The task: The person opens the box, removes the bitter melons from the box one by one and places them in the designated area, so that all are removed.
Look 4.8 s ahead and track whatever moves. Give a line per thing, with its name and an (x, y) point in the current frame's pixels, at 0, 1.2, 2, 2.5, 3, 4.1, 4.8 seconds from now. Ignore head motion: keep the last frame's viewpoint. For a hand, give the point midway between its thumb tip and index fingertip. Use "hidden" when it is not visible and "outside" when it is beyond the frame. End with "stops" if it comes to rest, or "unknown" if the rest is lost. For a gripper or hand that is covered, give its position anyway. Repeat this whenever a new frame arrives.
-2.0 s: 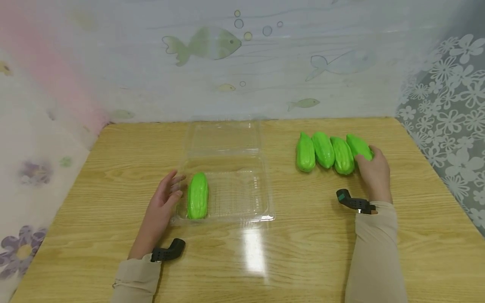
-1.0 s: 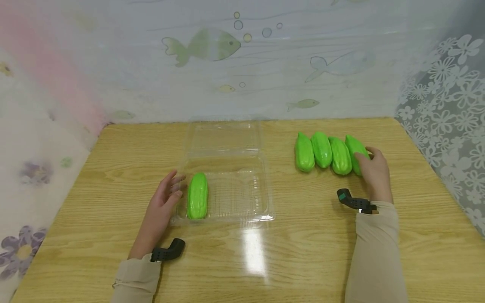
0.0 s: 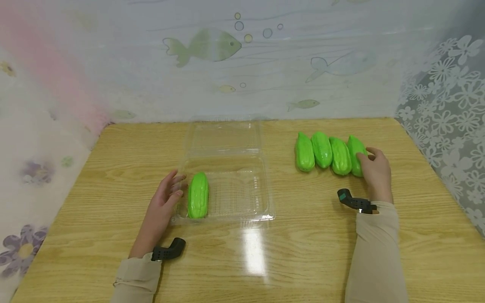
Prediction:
green bitter melon: (358, 156) (359, 157) (366, 163) stops
right hand: (362, 147) (361, 147) (369, 133) (333, 131) (295, 138) (231, 198) (210, 209)

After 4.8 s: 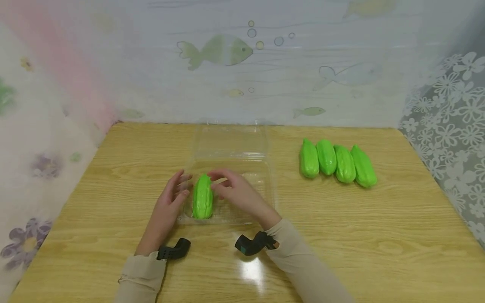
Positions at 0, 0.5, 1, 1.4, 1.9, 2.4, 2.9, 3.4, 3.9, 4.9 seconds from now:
green bitter melon: (203, 197) (202, 197) (202, 197) (200, 192) (198, 184) (198, 187) (203, 183) (208, 162) (224, 145) (270, 129)
left hand: (184, 180) (184, 180) (185, 180) (184, 180) (184, 179) (183, 180) (183, 179) (181, 162) (183, 156) (182, 155)
right hand: (207, 180) (203, 190) (199, 196) (195, 199) (194, 195) (193, 197) (197, 193) (202, 167) (218, 147) (267, 128)

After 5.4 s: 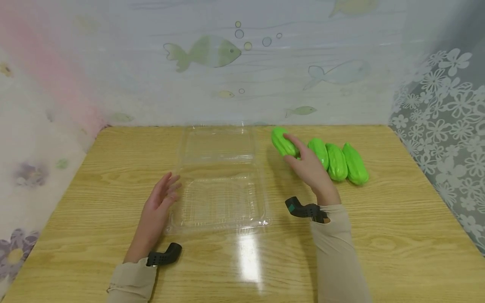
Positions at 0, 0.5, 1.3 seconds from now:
green bitter melon: (285, 144) (285, 150) (281, 159)
right hand: (282, 144) (280, 151) (274, 159)

